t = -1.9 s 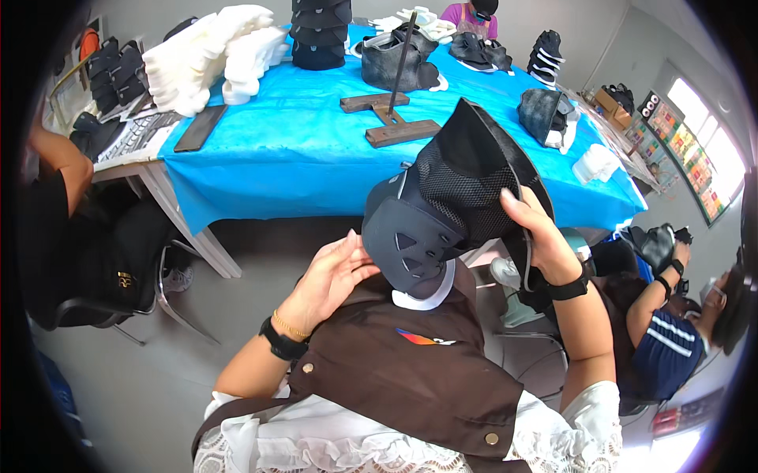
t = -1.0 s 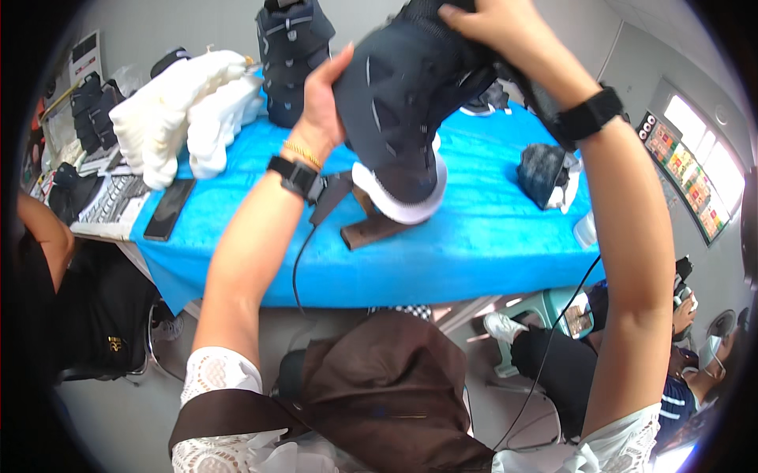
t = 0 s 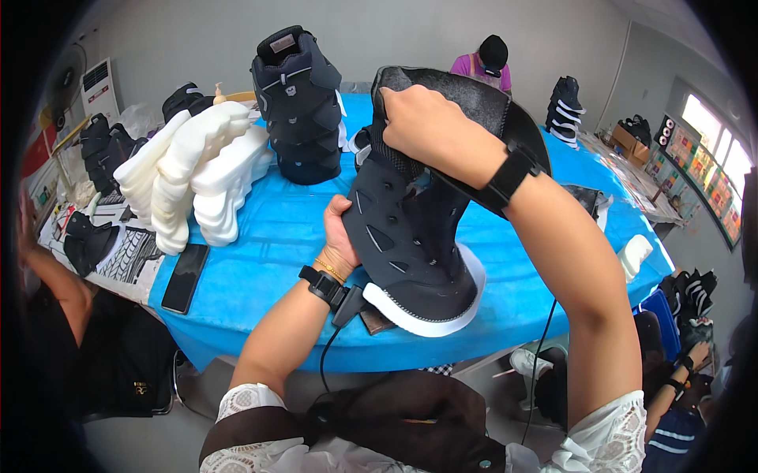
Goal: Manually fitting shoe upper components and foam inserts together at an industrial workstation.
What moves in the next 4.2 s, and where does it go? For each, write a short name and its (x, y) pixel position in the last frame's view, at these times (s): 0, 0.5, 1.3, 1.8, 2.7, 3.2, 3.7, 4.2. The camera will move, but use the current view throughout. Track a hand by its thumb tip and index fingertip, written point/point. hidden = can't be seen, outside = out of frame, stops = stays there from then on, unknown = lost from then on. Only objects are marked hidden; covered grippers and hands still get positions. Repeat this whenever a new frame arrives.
dark navy boot upper with mesh collar and white toe trim: (420, 213) (415, 219) (406, 224) (416, 211) (409, 229) (412, 229) (405, 239) (398, 248)
left hand: (342, 197)/(388, 180) (339, 197)/(390, 182) (337, 198)/(393, 181) (337, 196)/(385, 174) (334, 200)/(391, 171) (336, 199)/(391, 172) (339, 207)/(396, 182) (342, 206)/(399, 193)
right hand: (396, 121)/(399, 110) (414, 112)/(416, 103) (417, 147)/(427, 140) (408, 127)/(414, 126) (401, 145)/(409, 143) (393, 139)/(404, 135) (395, 171)/(393, 161) (407, 163)/(411, 159)

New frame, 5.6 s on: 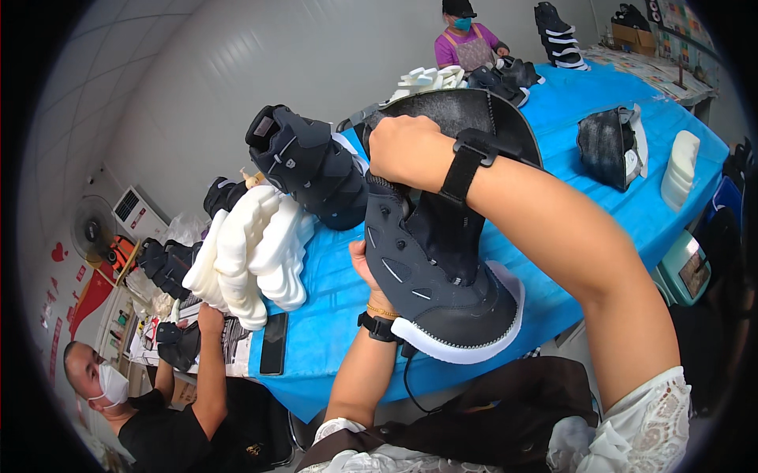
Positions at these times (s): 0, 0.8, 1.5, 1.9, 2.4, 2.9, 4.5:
dark navy boot upper with mesh collar and white toe trim: (436, 231) (439, 250) (430, 194) (455, 202) (459, 189) (461, 197) (564, 288)
left hand: (357, 241)/(388, 200) (361, 247)/(401, 207) (391, 256)/(413, 215) (416, 261)/(432, 218) (428, 266)/(438, 220) (450, 252)/(446, 225) (492, 367)/(522, 313)
right hand: (385, 160)/(391, 152) (406, 178)/(409, 177) (404, 160)/(411, 137) (476, 269)/(466, 191) (570, 243)/(556, 223) (540, 85)/(497, 185) (614, 320)/(635, 296)

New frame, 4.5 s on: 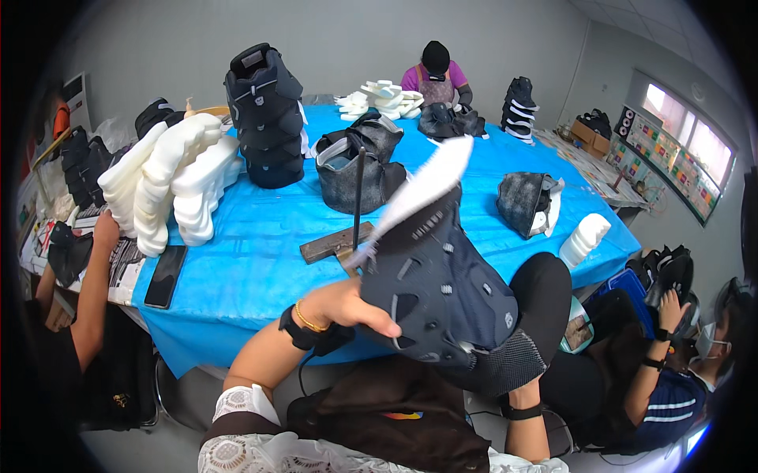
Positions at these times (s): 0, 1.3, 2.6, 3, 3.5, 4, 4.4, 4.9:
dark navy boot upper with mesh collar and white toe trim: (456, 290) (513, 307) (540, 288) (486, 281) (475, 325) (501, 291) (364, 133) (366, 164)
left hand: (390, 331)/(423, 290) (336, 231)/(323, 208) (313, 138)/(322, 140) (404, 298)/(427, 260) (430, 341)/(465, 311) (462, 342)/(481, 306) (293, 173)/(331, 129) (310, 198)/(341, 176)
right hand: (494, 337)/(516, 322) (554, 322)/(565, 287) (593, 328)/(585, 285) (558, 284)/(537, 253) (550, 338)/(543, 313) (559, 321)/(554, 289) (405, 94)/(397, 96) (402, 118)/(388, 133)

